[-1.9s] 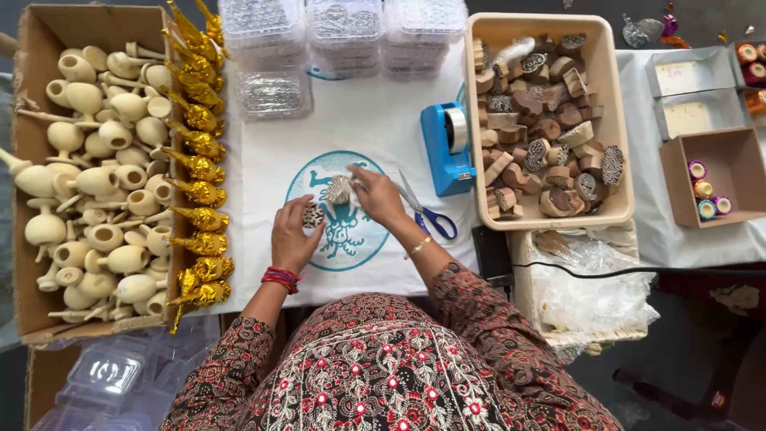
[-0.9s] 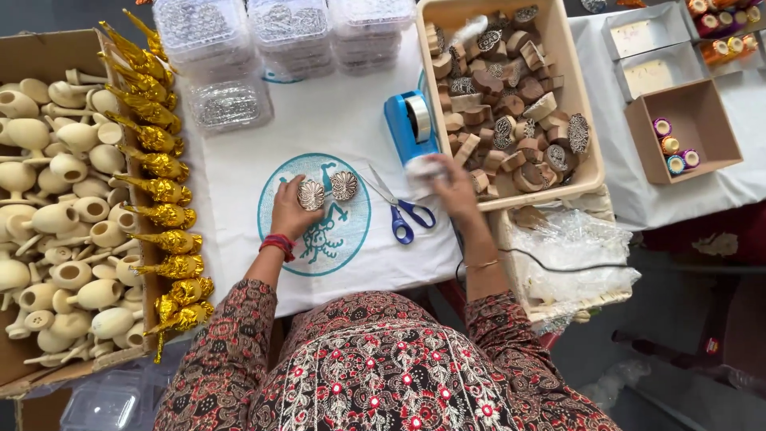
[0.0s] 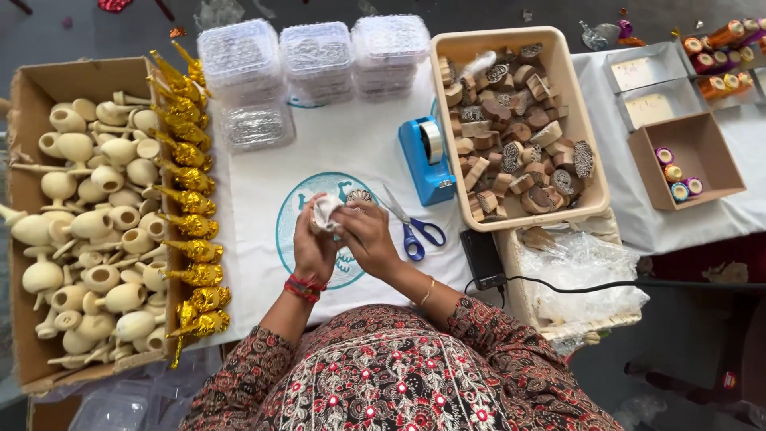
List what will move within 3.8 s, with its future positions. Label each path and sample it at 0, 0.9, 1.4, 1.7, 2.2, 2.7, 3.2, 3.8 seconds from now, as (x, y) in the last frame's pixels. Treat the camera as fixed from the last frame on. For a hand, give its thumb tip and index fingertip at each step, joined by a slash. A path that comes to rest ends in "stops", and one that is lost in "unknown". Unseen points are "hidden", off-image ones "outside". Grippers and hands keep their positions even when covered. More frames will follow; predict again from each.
round carved wooden printing block: (321, 218) (323, 225) (324, 228) (324, 227) (323, 225) (321, 223) (312, 225) (298, 229)
small white wiping cloth: (327, 212) (315, 222) (317, 201) (313, 218) (309, 208) (313, 196) (310, 207) (308, 227)
left hand: (303, 208)/(327, 198) (297, 209)/(322, 201) (306, 211)/(324, 202) (302, 210)/(321, 200) (299, 202)/(319, 192) (301, 208)/(320, 199) (294, 210)/(311, 202) (275, 215)/(303, 209)
right hand: (338, 231)/(333, 215) (326, 242)/(317, 230) (327, 219)/(318, 203) (325, 242)/(315, 225) (325, 225)/(312, 210) (324, 212)/(318, 198) (325, 225)/(318, 211) (316, 256)/(310, 245)

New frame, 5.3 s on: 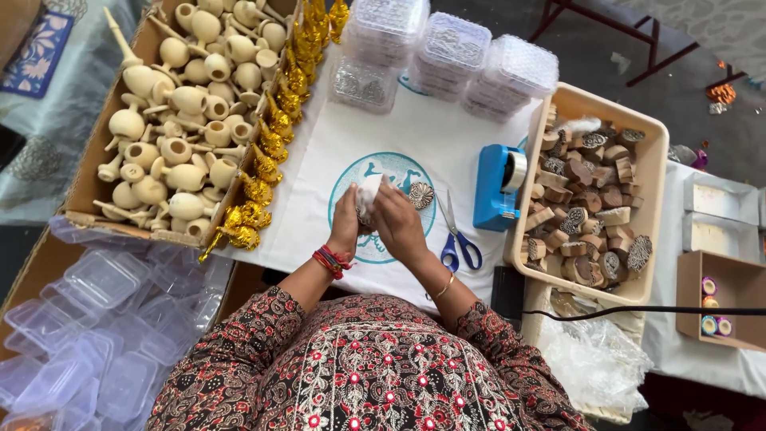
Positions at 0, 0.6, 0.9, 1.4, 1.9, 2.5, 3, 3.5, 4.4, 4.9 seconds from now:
round carved wooden printing block: (364, 213) (389, 207) (400, 209) (405, 212) (410, 211) (421, 213) (419, 213) (415, 213) (427, 224) (431, 225)
small white wiping cloth: (370, 192) (402, 192) (410, 190) (421, 194) (421, 193) (424, 192) (431, 192) (424, 194) (431, 203) (434, 203)
left hand: (349, 185)/(369, 189) (403, 213)/(400, 196) (409, 214)/(403, 207) (407, 218)/(409, 198) (413, 215)/(413, 203) (423, 221)/(428, 202) (425, 225)/(423, 205) (423, 224)/(424, 206) (426, 231)/(433, 212) (428, 232)/(440, 214)
right hand: (371, 205)/(371, 191) (410, 199)/(408, 183) (409, 204)/(410, 190) (421, 206)/(419, 195) (420, 208)/(421, 193) (441, 196)/(420, 192) (444, 192)/(425, 190) (431, 203)/(419, 192) (444, 206)/(424, 205) (453, 206)/(425, 201)

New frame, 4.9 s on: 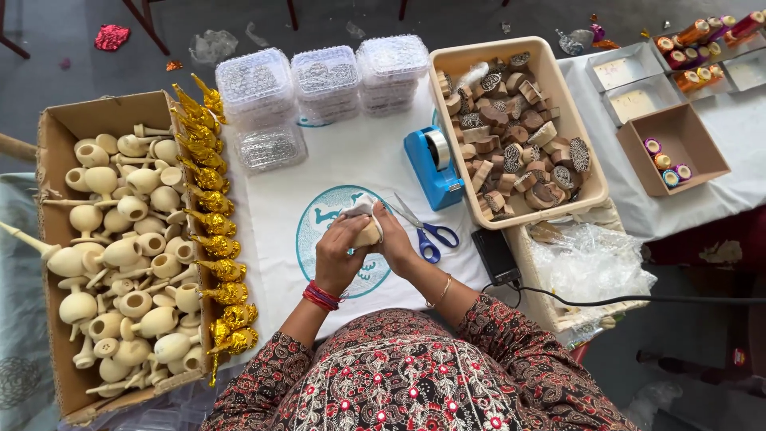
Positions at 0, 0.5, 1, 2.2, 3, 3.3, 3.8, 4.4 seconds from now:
round carved wooden printing block: (366, 232) (365, 228) (358, 224) (348, 224) (353, 228) (359, 225) (357, 228) (345, 228)
small white wiping cloth: (364, 210) (358, 206) (353, 199) (355, 203) (355, 206) (356, 203) (360, 200) (354, 208)
left hand: (368, 239)/(366, 219) (370, 237)/(364, 214) (367, 232)/(359, 208) (362, 230)/(350, 211) (363, 232)/(354, 216) (366, 234)/(360, 214) (367, 235)/(360, 216) (355, 233)/(347, 213)
right hand: (380, 203)/(357, 211) (376, 201)/(361, 207) (366, 192)/(354, 200) (356, 206)/(348, 208) (356, 212)/(353, 208) (373, 199)/(350, 214) (374, 199)/(354, 205) (360, 215)/(349, 204)

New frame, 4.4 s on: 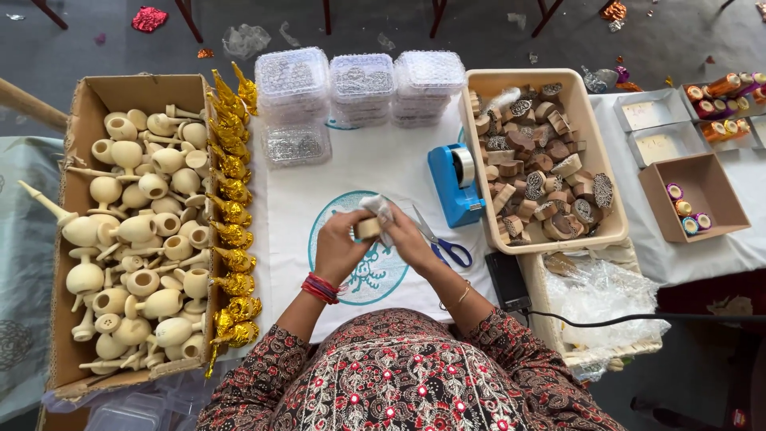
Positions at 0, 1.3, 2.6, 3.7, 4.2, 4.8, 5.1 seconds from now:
small white wiping cloth: (377, 210) (374, 211) (371, 212) (374, 203) (375, 212) (374, 210) (356, 223)
left hand: (376, 233)/(372, 213) (378, 234)/(370, 217) (370, 233)/(366, 217) (379, 237)/(374, 216) (374, 235)/(371, 215) (378, 236)/(371, 215) (349, 209)/(359, 192)
right hand: (383, 217)/(372, 205) (382, 217)/(370, 205) (375, 222)/(372, 206) (386, 207)/(371, 211) (380, 219)/(367, 210) (379, 212)/(369, 207) (365, 240)/(361, 226)

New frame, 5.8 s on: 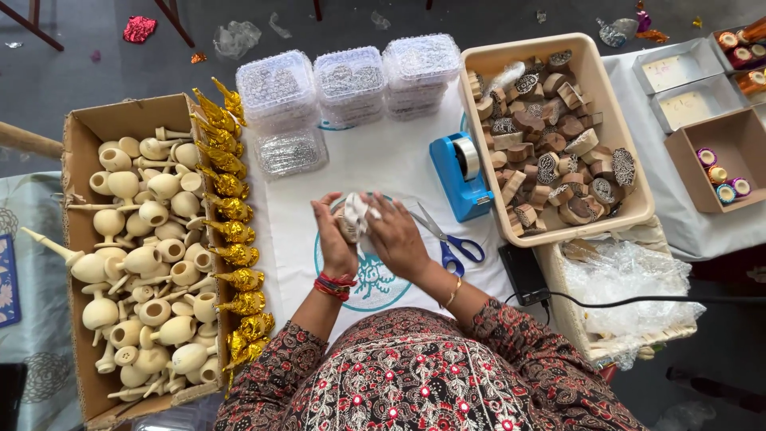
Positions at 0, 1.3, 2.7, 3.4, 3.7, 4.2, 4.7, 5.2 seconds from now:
round carved wooden printing block: (346, 223) (350, 225) (359, 224) (363, 217) (349, 219) (348, 223) (365, 225) (361, 224)
small white wiping cloth: (356, 214) (358, 209) (374, 214) (392, 193) (361, 222) (356, 219) (374, 209) (369, 211)
left hand: (310, 203)/(339, 193) (314, 206)/(343, 194) (328, 203)/(355, 206) (347, 201)/(360, 199) (323, 203)/(357, 197) (327, 206)/(361, 201) (346, 207)/(369, 201) (339, 207)/(362, 201)
right hand: (370, 229)/(362, 209) (370, 220)/(364, 201) (386, 220)/(369, 218) (407, 197)/(391, 197) (373, 235)/(364, 216) (365, 229)/(357, 219) (381, 216)/(378, 205) (377, 222)/(374, 211)

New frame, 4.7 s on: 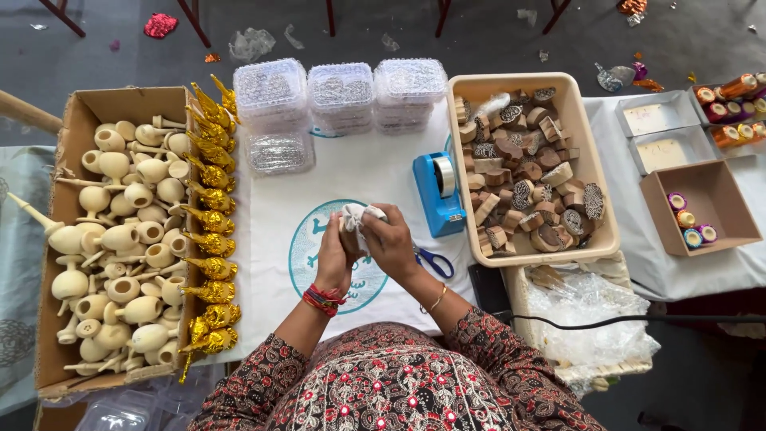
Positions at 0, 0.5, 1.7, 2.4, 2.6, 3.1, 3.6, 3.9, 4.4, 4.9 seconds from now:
small white wiping cloth: (358, 220) (352, 221) (348, 239) (362, 221) (346, 244) (347, 242) (365, 220) (372, 214) (366, 221) (365, 217)
left hand: (330, 217)/(354, 212) (323, 216)/(347, 212) (309, 210)/(336, 206) (331, 215)/(356, 215) (322, 211)/(349, 210) (309, 214)/(350, 211) (366, 238)/(360, 213) stops
right hand: (364, 228)/(362, 217) (359, 233)/(357, 222) (351, 252)/(350, 242) (367, 227)/(367, 217) (353, 257)/(352, 247) (354, 253)/(354, 246) (370, 218)/(368, 212) (373, 214)/(370, 214) (367, 223)/(366, 222) (365, 235)/(369, 224)

